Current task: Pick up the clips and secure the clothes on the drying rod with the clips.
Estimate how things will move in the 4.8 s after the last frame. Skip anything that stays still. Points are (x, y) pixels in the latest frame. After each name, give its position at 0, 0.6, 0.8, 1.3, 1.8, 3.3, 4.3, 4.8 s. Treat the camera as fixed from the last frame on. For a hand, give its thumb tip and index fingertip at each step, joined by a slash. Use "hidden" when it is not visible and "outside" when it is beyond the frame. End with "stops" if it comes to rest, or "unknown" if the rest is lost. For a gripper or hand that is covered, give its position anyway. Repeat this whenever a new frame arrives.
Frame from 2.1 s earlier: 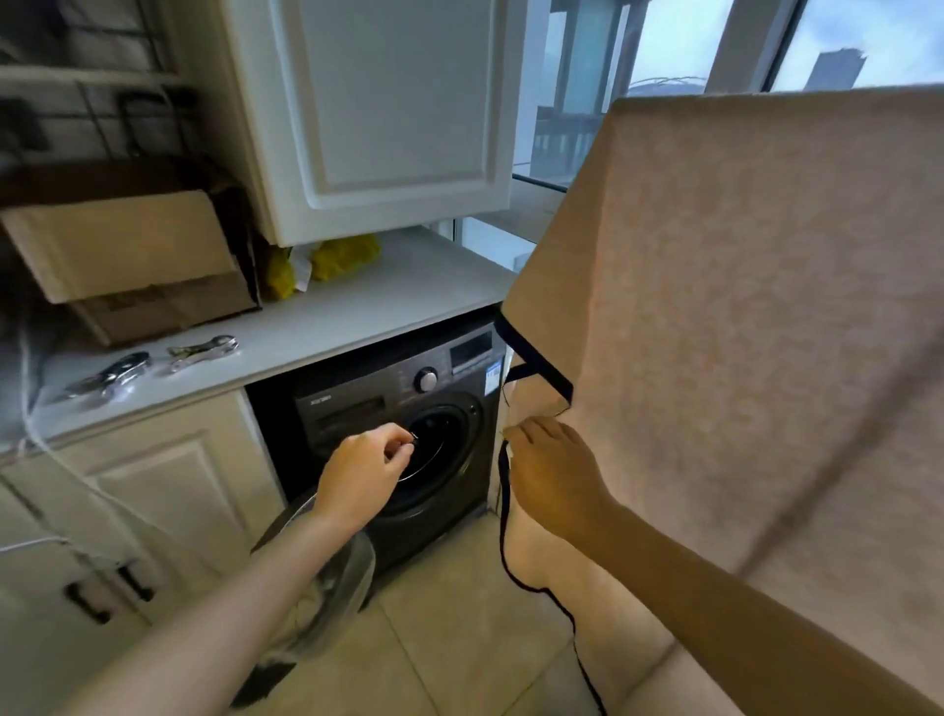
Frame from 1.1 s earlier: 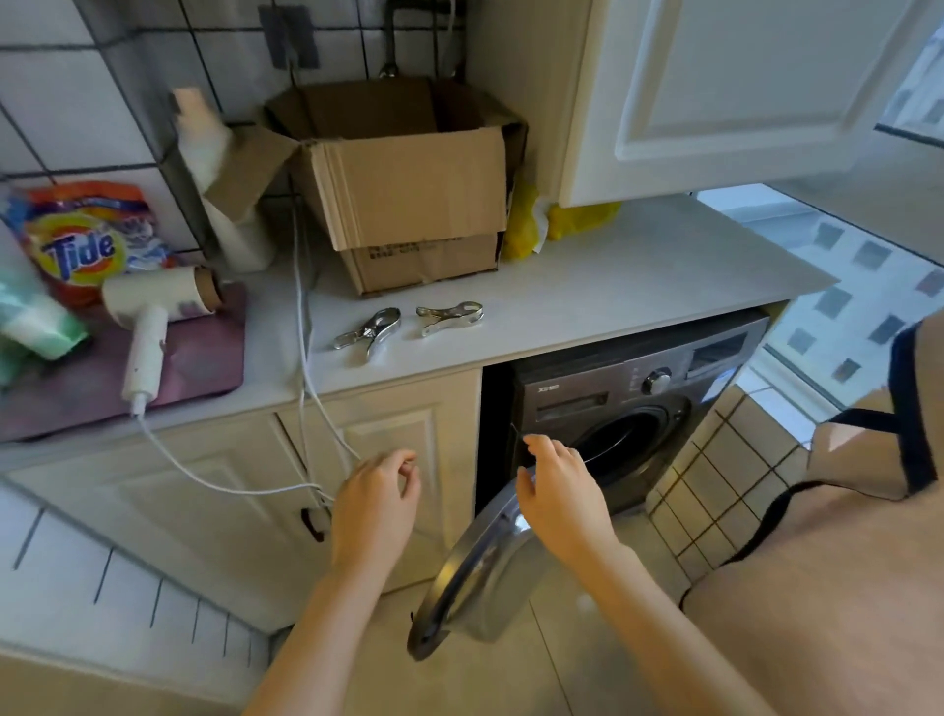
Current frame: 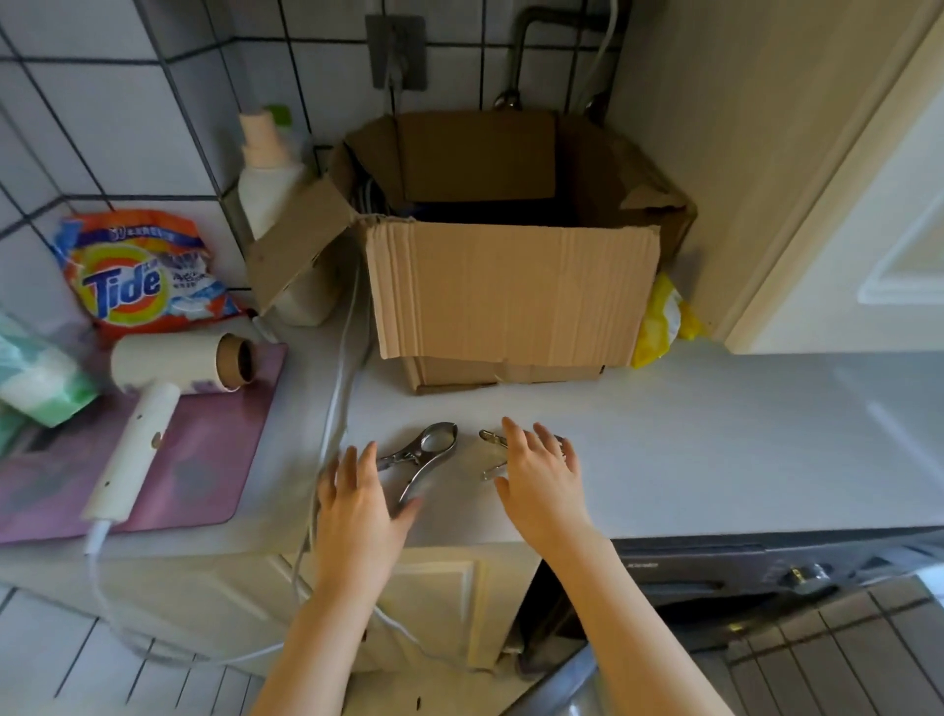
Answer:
metal spring clip: (420, 453) (417, 462) (419, 478) (453, 640) outside hidden hidden hidden
metal spring clip: (499, 450) (503, 465) (522, 478) (575, 704) outside hidden hidden hidden
left hand: (418, 494)/(366, 443) (411, 499)/(376, 459) (420, 511)/(385, 460) (462, 696)/(422, 587) outside unknown
right hand: (499, 465)/(509, 409) (492, 478)/(504, 436) (499, 490)/(522, 434) outside/(581, 647) outside unknown

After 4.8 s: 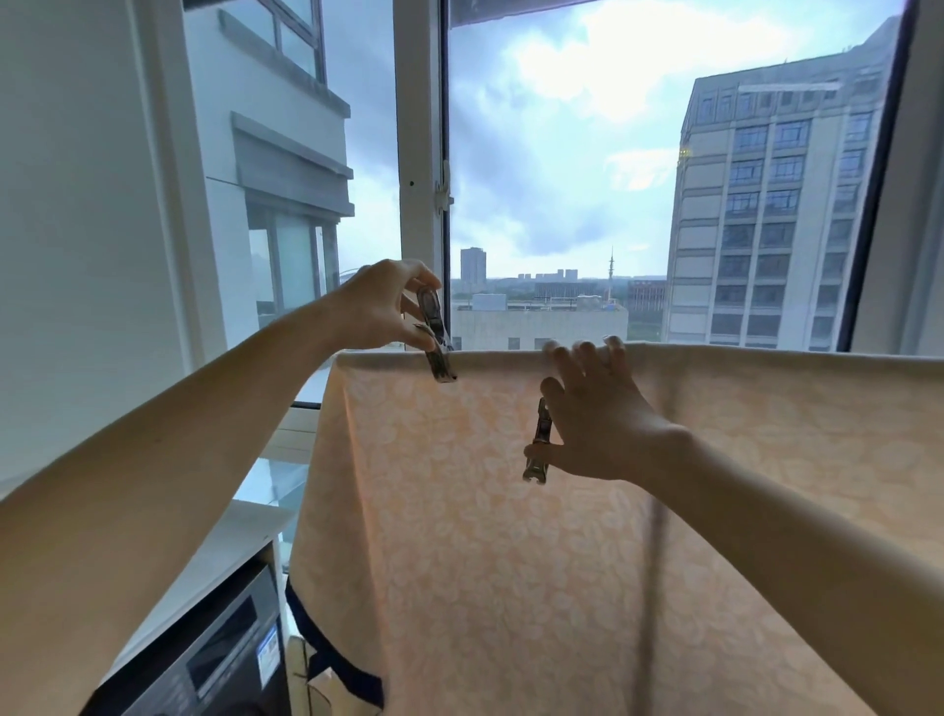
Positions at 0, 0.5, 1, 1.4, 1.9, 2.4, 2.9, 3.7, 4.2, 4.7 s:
metal spring clip: (540, 440) (545, 443) (616, 433) (733, 423) (905, 445) outside outside outside outside outside
left hand: (435, 353)/(437, 291) (489, 374)/(524, 345) (590, 359)/(595, 341) (687, 374)/(700, 346) (760, 385)/(798, 354) (818, 390)/(918, 351) outside outside outside outside
right hand: (521, 443)/(548, 384) (525, 455)/(546, 393) (599, 459)/(627, 397) (729, 414)/(776, 396) (878, 445)/(930, 397) outside outside outside outside outside

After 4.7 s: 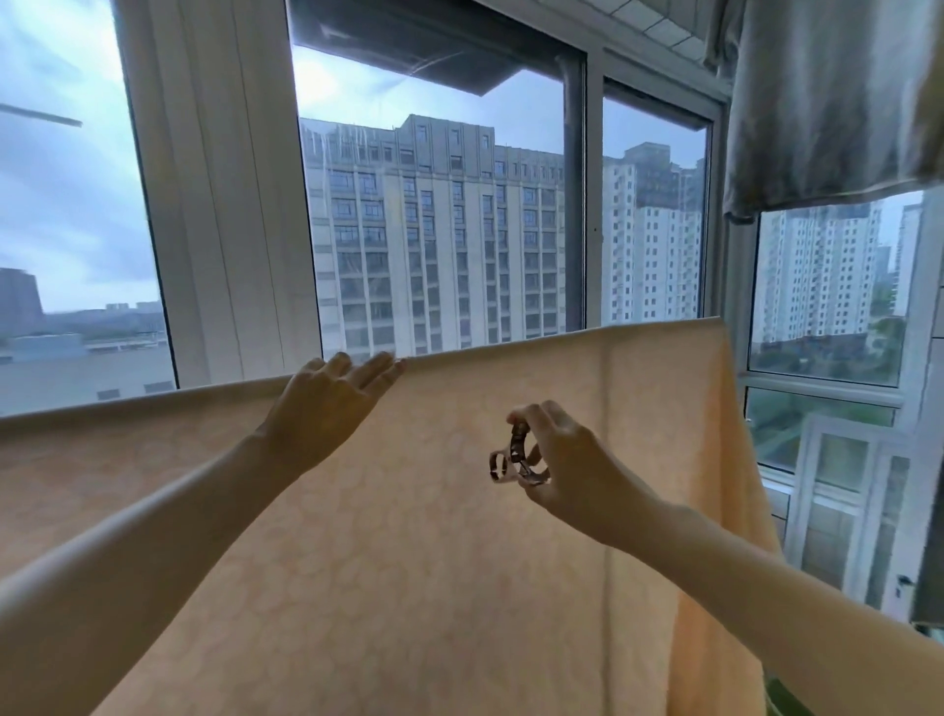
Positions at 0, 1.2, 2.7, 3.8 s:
metal spring clip: (515, 458) (621, 385) (689, 312) (653, 313)
left hand: (341, 390)/(393, 355) (538, 360)/(570, 337) (640, 327)/(621, 329) (627, 330)/(615, 329)
right hand: (512, 476)/(506, 419) (610, 393)/(618, 351) (694, 323)/(692, 278) (664, 308)/(654, 270)

